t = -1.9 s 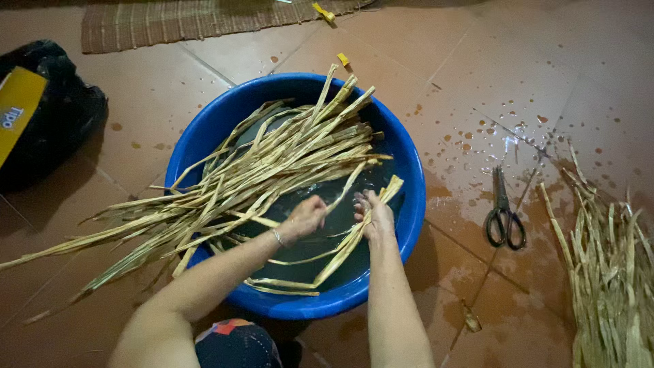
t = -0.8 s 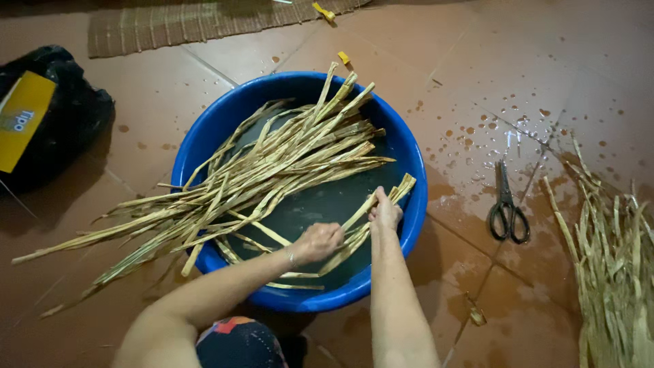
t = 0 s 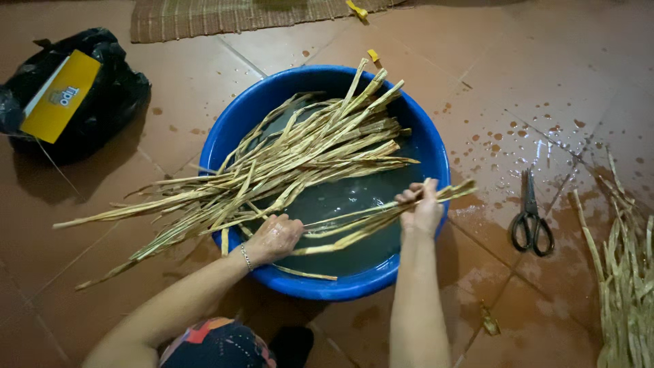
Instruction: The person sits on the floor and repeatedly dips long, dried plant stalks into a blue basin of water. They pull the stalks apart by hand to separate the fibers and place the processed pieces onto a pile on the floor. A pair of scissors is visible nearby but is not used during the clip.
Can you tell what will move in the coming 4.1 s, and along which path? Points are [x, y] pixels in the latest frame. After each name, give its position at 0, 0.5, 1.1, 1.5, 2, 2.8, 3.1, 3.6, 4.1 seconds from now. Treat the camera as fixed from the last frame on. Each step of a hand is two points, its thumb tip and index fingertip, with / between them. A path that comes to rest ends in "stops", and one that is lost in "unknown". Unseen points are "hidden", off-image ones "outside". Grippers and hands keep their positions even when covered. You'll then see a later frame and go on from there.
large bundle of dried stalks: [291, 160] [291, 160] [290, 161] [283, 167] [265, 150] [277, 152] stops
small bunch of dried stalks: [358, 227] [370, 239] [371, 253] [373, 254] [372, 247] [370, 253] [365, 253] [367, 256] [361, 255]
left hand: [298, 234]/[294, 234] [304, 250]/[287, 237] [332, 159]/[336, 136] [316, 201]/[339, 177] [301, 168]/[308, 154] [327, 160]/[328, 155] [341, 216]/[344, 214] [370, 207]/[367, 214] [367, 212]/[366, 219]
right hand: [436, 180]/[422, 186] [424, 176]/[417, 181] [404, 184]/[402, 184] [407, 187]/[407, 189] [417, 183]/[411, 183] [404, 190]/[398, 190] [401, 188]/[397, 183] [374, 199]/[378, 200] [371, 199]/[372, 202]

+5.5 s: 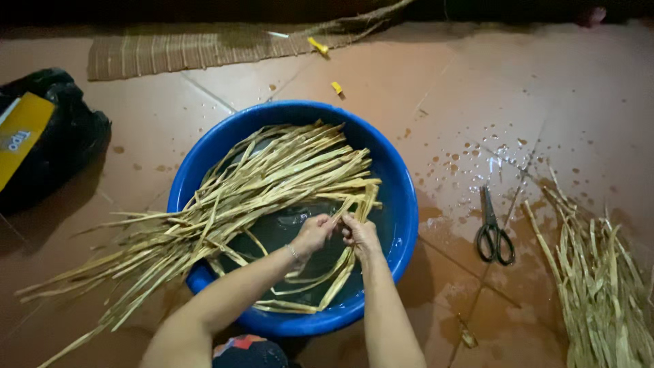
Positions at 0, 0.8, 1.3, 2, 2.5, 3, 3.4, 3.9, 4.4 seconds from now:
small bunch of dried stalks: [341, 273] [344, 246] [373, 229] [380, 227] [375, 235] [410, 236] [413, 232] [387, 239] [342, 255]
left hand: [334, 222]/[336, 231] [320, 242]/[318, 247] [303, 242]/[298, 242] [252, 227]/[250, 230] [376, 253]/[371, 238] [296, 247]/[297, 246] [271, 241]/[273, 236] [279, 242]/[276, 237] [346, 262]/[336, 257]
right hand: [345, 214]/[344, 218] [388, 198]/[380, 197] [462, 197]/[462, 202] [484, 192]/[480, 195] [440, 194]/[427, 199] [554, 212]/[538, 215] [563, 212]/[546, 220] [476, 190]/[467, 202] [370, 208]/[367, 214]

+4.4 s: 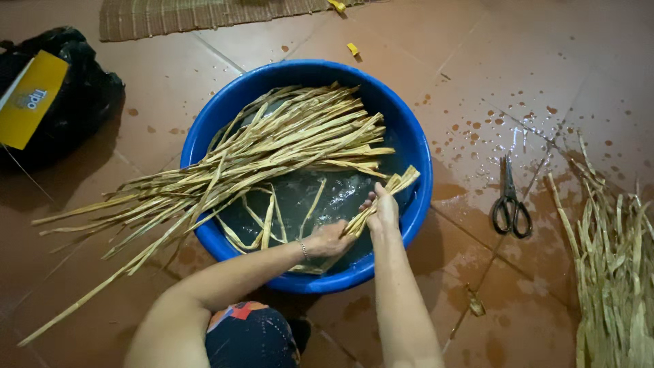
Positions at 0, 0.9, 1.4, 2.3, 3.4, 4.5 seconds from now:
small bunch of dried stalks: [349, 230] [326, 224] [318, 227] [338, 232] [340, 246] [347, 248]
left hand: [354, 237]/[344, 232] [355, 196]/[356, 194] [353, 192]/[352, 193] [347, 197]/[350, 200] [354, 203]/[355, 206] [356, 204]/[351, 215]
right hand: [379, 184]/[376, 190] [398, 176]/[396, 167] [370, 185]/[370, 177] [384, 187]/[381, 185] [357, 195]/[357, 193] [358, 193]/[359, 199]

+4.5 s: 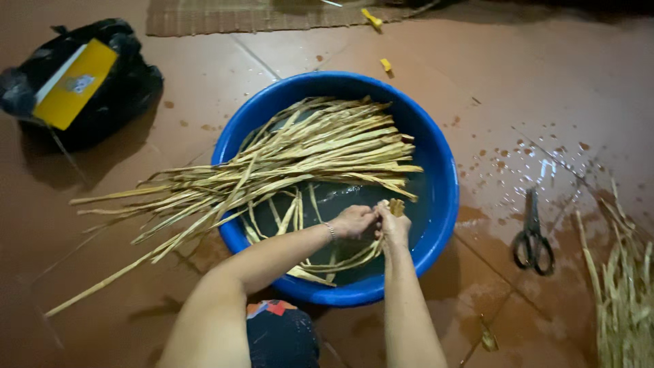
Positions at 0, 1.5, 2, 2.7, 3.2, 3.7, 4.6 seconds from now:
left hand: [376, 213]/[370, 224] [336, 186]/[339, 183] [344, 165]/[347, 163] [371, 215]/[369, 217] [377, 208]/[367, 220] [369, 203]/[367, 209] [371, 220]/[370, 227]
right hand: [379, 203]/[380, 208] [389, 204]/[393, 203] [397, 196]/[401, 202] [379, 205]/[383, 208] [382, 201]/[385, 210] [379, 197]/[377, 203] [404, 196]/[399, 200]

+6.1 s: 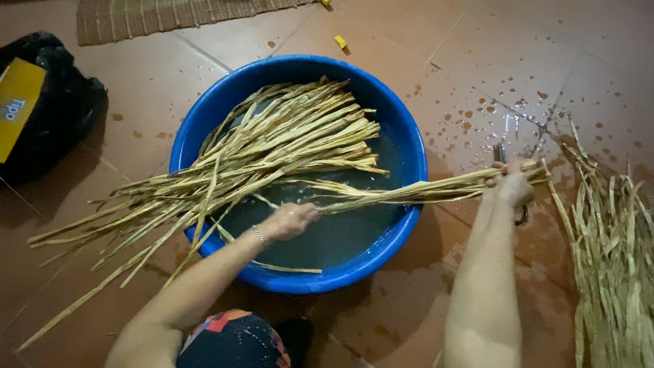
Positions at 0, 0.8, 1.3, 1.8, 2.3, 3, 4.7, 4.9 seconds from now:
small bunch of dried stalks: [399, 194] [343, 220] [348, 247] [337, 241] [376, 206] [405, 164] [622, 345] [619, 358]
left hand: [315, 214]/[312, 219] [294, 222]/[287, 210] [341, 210]/[330, 203] [344, 197]/[341, 202] [343, 219]/[342, 215] [296, 214]/[300, 210] unknown
right hand: [512, 161]/[509, 165] [388, 169]/[388, 170] [354, 180]/[356, 179] [365, 171]/[360, 175] [483, 151]/[474, 159] [519, 68]/[516, 81] outside outside

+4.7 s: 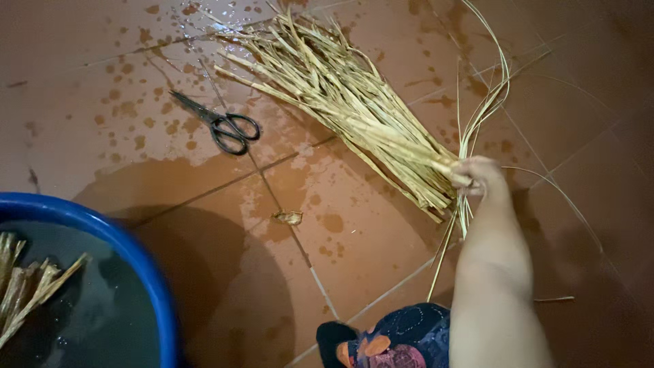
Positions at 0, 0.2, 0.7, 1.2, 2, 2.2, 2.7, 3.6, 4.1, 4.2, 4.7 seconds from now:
single long dried stalk: hidden hidden hidden [76, 279] [115, 302] [121, 303] [126, 342] [114, 298] [98, 303] [94, 298] [120, 342]
right hand: [455, 168]/[457, 163] [455, 183]/[461, 178] [434, 99]/[434, 107] [116, 268]/[122, 274] [102, 274]/[109, 278] [105, 271]/[111, 277] [79, 289]/[83, 287] [99, 179]/[97, 184] [141, 128]/[140, 133] [143, 129]/[141, 133] [88, 196]/[92, 201]

